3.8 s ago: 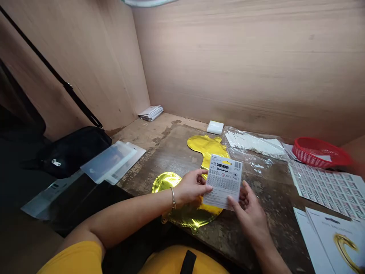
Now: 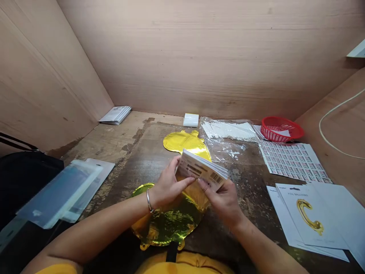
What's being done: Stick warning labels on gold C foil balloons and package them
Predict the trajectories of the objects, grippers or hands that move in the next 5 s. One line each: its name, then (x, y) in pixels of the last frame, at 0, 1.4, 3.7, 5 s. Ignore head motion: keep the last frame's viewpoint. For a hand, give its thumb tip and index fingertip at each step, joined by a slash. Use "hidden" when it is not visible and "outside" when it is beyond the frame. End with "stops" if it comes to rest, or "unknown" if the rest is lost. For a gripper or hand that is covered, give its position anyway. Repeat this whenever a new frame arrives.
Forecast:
stack of packaged gold C balloons: (201, 177) (189, 191) hidden (179, 184)
stack of packaged gold C balloons: (116, 115) (116, 115) (136, 105) (214, 214)
left hand: (192, 179)/(184, 158) (183, 182)/(174, 164) (129, 121)/(134, 117) (208, 204)/(204, 182)
right hand: (199, 180)/(197, 172) (193, 192)/(196, 181) unknown

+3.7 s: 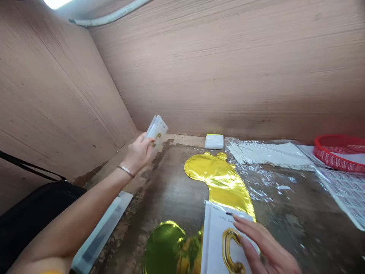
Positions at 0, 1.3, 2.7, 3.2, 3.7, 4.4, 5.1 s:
stack of packaged gold C balloons: (156, 130) outside outside outside outside outside outside
left hand: (150, 147)/(154, 142) outside/(269, 272) outside outside outside/(221, 219) outside/(238, 251) outside

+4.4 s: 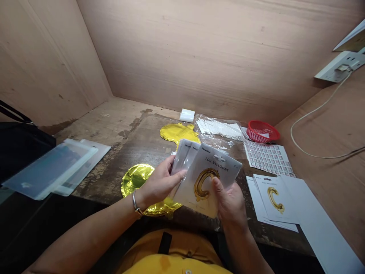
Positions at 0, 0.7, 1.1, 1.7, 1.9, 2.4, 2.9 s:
stack of packaged gold C balloons: (176, 160) (176, 160) (176, 160) (176, 160) (176, 160) (190, 174) (188, 175)
stack of packaged gold C balloons: (205, 179) (199, 207) (208, 196) (263, 225) (268, 212) hidden hidden
left hand: (189, 170)/(186, 160) (192, 185)/(196, 190) (192, 159)/(198, 165) (245, 220)/(239, 201) (246, 214)/(243, 200) (185, 172)/(177, 154) (180, 180)/(177, 163)
right hand: (218, 177)/(217, 166) (198, 181)/(186, 170) (221, 191)/(219, 182) (243, 218)/(249, 210) (245, 213)/(253, 206) (196, 176)/(198, 171) (197, 177)/(201, 167)

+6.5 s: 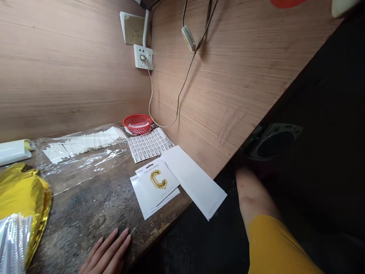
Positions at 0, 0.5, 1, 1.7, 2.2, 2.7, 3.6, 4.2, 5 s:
stack of packaged gold C balloons: (14, 244) (14, 244) (14, 244) (14, 244) (14, 244) (14, 244) (14, 244) (25, 256) (30, 272)

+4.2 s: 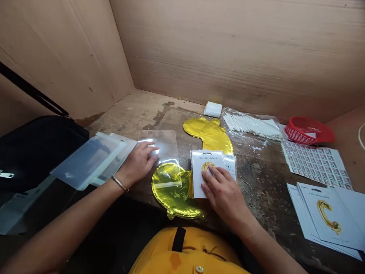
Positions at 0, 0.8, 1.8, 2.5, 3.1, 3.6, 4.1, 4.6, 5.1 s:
stack of packaged gold C balloons: (211, 172) (206, 179) (224, 179) (225, 202) (212, 160) (228, 187) (238, 206) (240, 190) (229, 184)
left hand: (157, 154)/(160, 147) (214, 167)/(212, 161) (237, 181)/(231, 163) (231, 217)/(222, 190) (252, 199)/(222, 160) (235, 199)/(234, 186) (244, 219)/(239, 189) (242, 202)/(241, 187) (245, 190)/(241, 176)
right hand: (204, 183)/(201, 174) (223, 175)/(223, 172) unknown

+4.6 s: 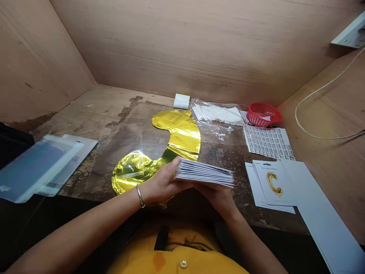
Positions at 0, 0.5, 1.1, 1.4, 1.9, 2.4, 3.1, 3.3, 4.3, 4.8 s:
stack of packaged gold C balloons: (204, 174) (195, 171) (217, 172) (201, 182) (263, 188) (272, 221) (237, 222) (236, 219) (238, 206) (240, 198)
clear plastic bag: (119, 152) (119, 152) (117, 155) (120, 148) (173, 120) (217, 167) (219, 158) (221, 156) (226, 141) (230, 138)
left hand: (192, 184)/(193, 170) (192, 172)/(194, 161) (139, 169)/(141, 158) (120, 169)/(122, 168) (185, 150)/(182, 151) (217, 184)/(218, 178) (219, 178)/(222, 180) (220, 176)/(230, 176) (221, 172)/(240, 176) (237, 168)/(252, 166)
right hand: (195, 182)/(195, 174) (202, 176)/(200, 164) (216, 173)/(215, 165) (206, 178)/(205, 169) (267, 187)/(264, 175) (284, 221)/(275, 210) (248, 216)/(235, 204) (246, 213)/(233, 196) (250, 199)/(239, 174) (250, 193)/(252, 167)

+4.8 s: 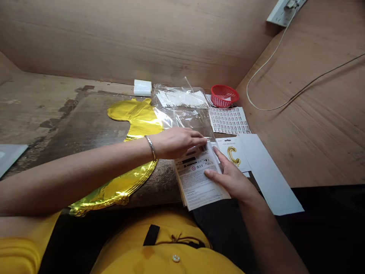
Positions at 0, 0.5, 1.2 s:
clear plastic bag: (182, 118) (174, 95) (177, 110)
left hand: (193, 146)/(207, 143) (191, 140)/(206, 140) (184, 140)/(196, 140)
right hand: (205, 168)/(211, 144) (204, 167)/(210, 143) (202, 168)/(198, 143)

